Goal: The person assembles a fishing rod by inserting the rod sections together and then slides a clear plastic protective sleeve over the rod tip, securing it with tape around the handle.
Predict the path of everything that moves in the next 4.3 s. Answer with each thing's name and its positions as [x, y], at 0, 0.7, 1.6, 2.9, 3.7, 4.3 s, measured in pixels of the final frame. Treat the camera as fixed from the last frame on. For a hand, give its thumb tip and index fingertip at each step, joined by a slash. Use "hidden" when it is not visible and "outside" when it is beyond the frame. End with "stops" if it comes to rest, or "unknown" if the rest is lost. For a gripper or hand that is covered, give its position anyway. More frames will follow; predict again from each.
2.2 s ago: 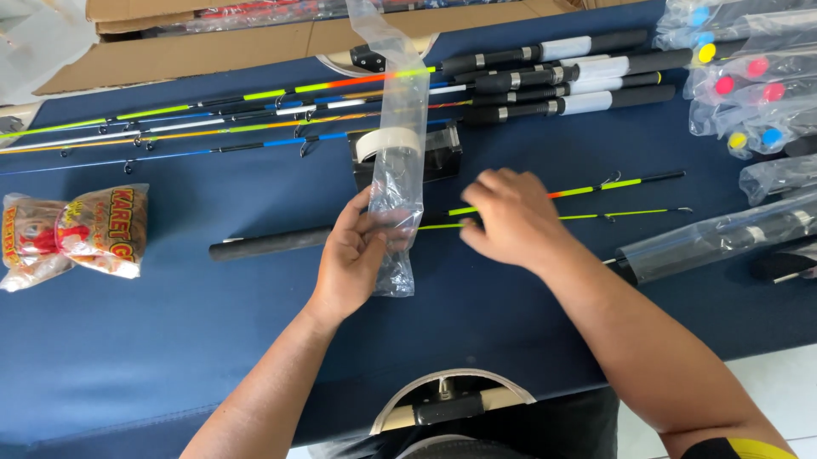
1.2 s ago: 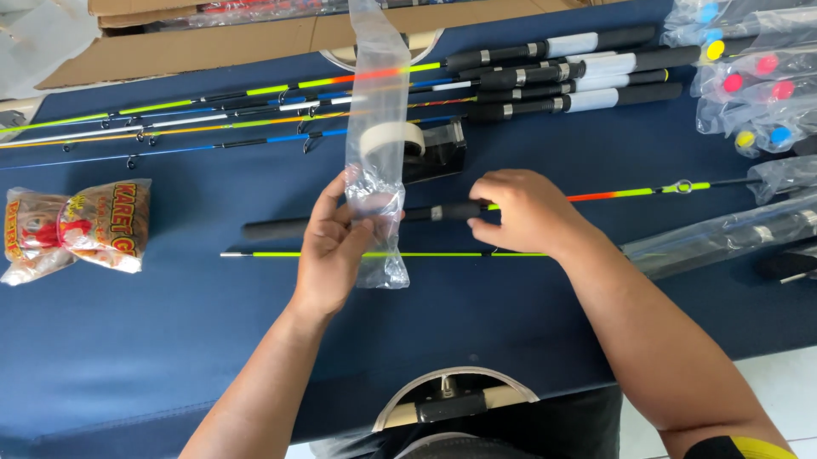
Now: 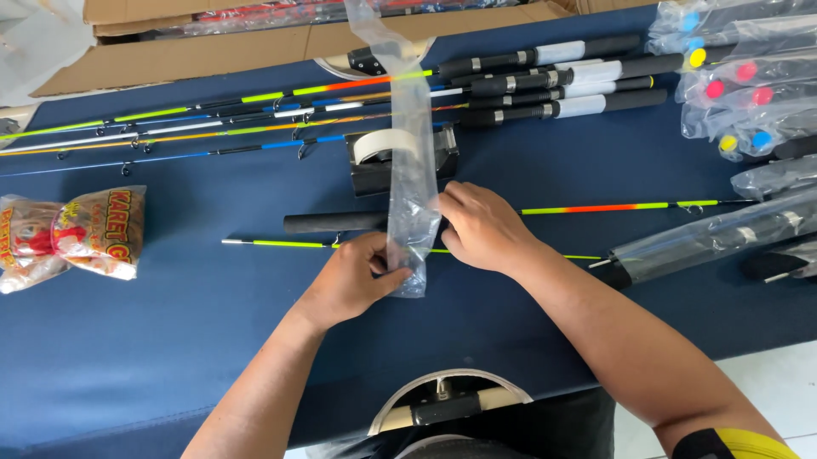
neon yellow-orange rod section with black handle: [513, 213] [527, 227] [528, 223] [553, 233] [542, 212] [546, 215]
long clear plastic sleeve: [411, 138] [391, 123] [429, 135] [377, 102] [426, 106] [423, 112]
left hand: [410, 279]/[399, 263] [385, 230]/[390, 211] [435, 275]/[434, 249] [336, 206]/[346, 203] [396, 234]/[407, 211] [406, 242]/[412, 224]
right hand: [449, 227]/[433, 208] [431, 261]/[433, 229] [446, 202]/[441, 208] [452, 265]/[457, 250] [435, 230]/[439, 215] [441, 233]/[448, 217]

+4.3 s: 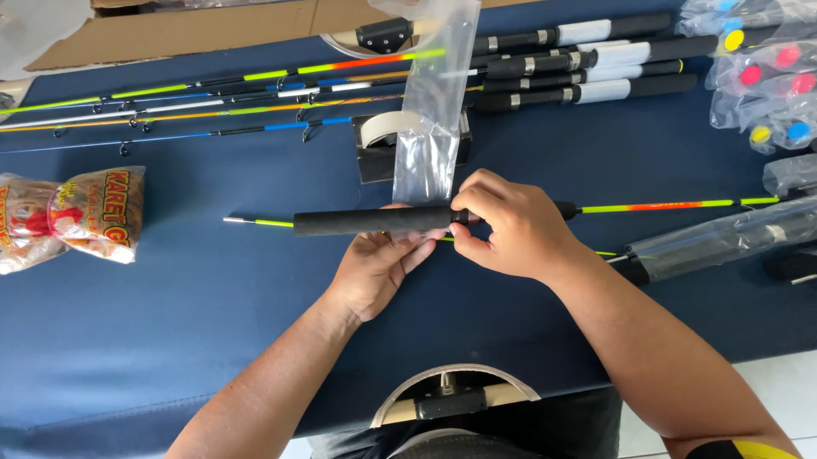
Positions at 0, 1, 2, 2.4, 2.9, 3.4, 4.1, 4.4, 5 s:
neon yellow-orange rod section with black handle: [564, 210] [563, 213] [556, 223] [553, 223] [559, 224] stops
long clear plastic sleeve: [435, 96] [419, 100] [416, 106] [414, 108] [413, 112] [414, 112] [410, 114] stops
left hand: [413, 235]/[420, 216] [410, 227]/[418, 208] [401, 231]/[410, 222] [398, 228]/[407, 220] [403, 235]/[413, 223] [414, 241]/[413, 217] stops
right hand: [452, 227]/[461, 211] [445, 236]/[458, 217] [440, 246]/[452, 227] [433, 257]/[429, 228] [438, 255]/[443, 229] [440, 251]/[444, 224] [441, 255]/[450, 229] stops

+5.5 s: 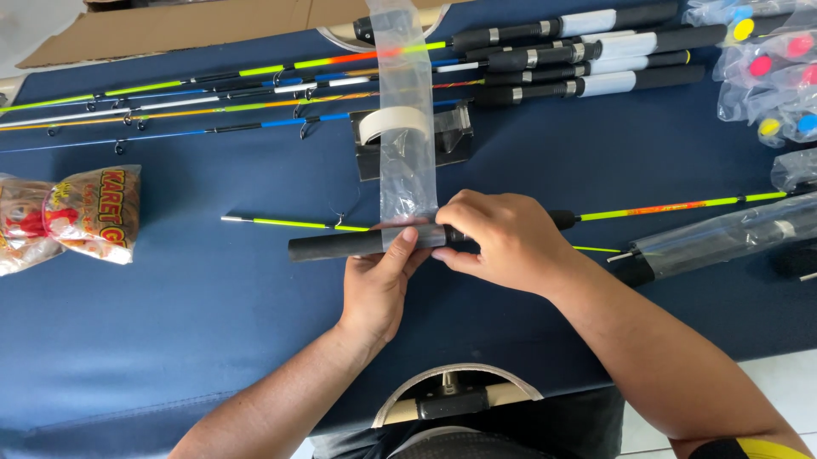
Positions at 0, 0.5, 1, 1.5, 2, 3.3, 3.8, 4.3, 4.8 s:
long clear plastic sleeve: [406, 110] [404, 110] [402, 111] [401, 111] [398, 111] [386, 112] stops
right hand: [440, 256]/[448, 222] [438, 250]/[448, 227] [439, 247]/[449, 228] [442, 252]/[457, 239] [437, 251]/[449, 226] [437, 249]/[446, 230] [436, 250]/[445, 233] [439, 247]/[452, 229] [440, 249]/[450, 229]

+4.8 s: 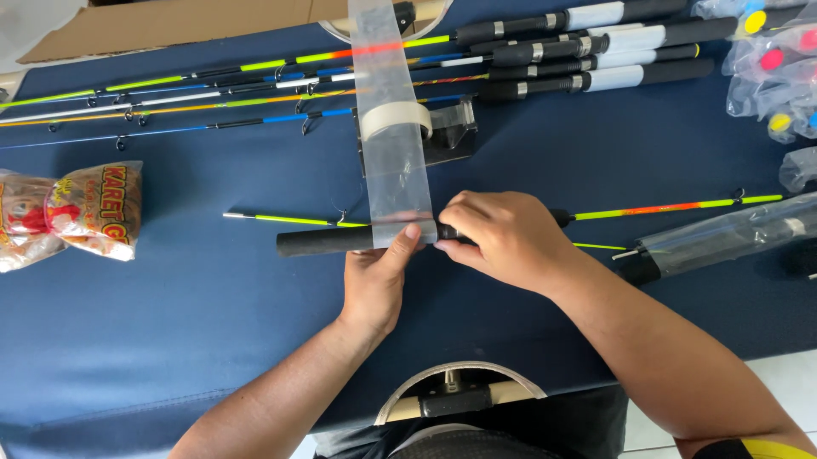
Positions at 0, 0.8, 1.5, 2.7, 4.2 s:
left hand: [413, 230]/[416, 217] [410, 228]/[414, 213] [406, 225]/[410, 213] [398, 218]/[401, 207] [394, 219]/[405, 208]
right hand: [442, 245]/[451, 225] [445, 246]/[452, 214] [454, 249]/[460, 214] [461, 234]/[471, 215] [452, 232]/[464, 223]

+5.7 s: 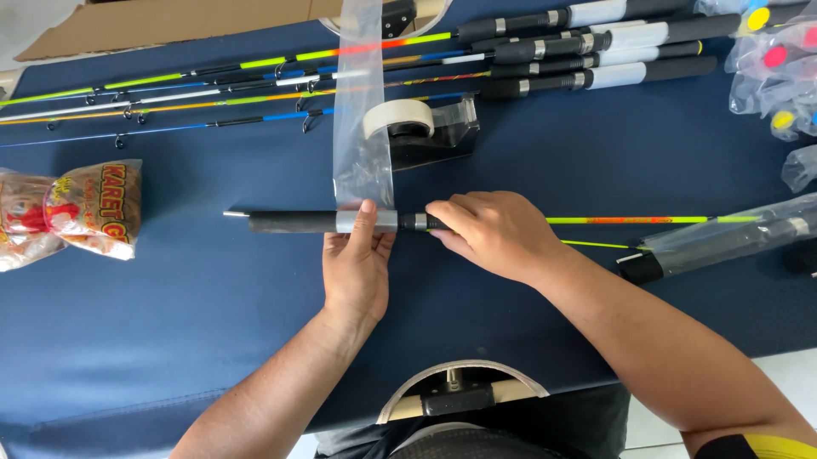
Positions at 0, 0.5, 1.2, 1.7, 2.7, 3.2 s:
neon yellow-orange rod section with black handle: [523, 221] [516, 219] [518, 213] [515, 182] [520, 203] [515, 195]
long clear plastic sleeve: [359, 107] [353, 104] [356, 89] [355, 82] [356, 82] [364, 92]
left hand: [364, 204]/[363, 202] [356, 198]/[360, 198] [362, 181]/[364, 182] [363, 167]/[362, 165] [359, 179]/[361, 172] [363, 188]/[368, 186]
right hand: [436, 235]/[435, 208] [430, 233]/[423, 204] [430, 223]/[428, 200] [436, 194]/[427, 174] [435, 210]/[438, 187] [442, 214]/[438, 189]

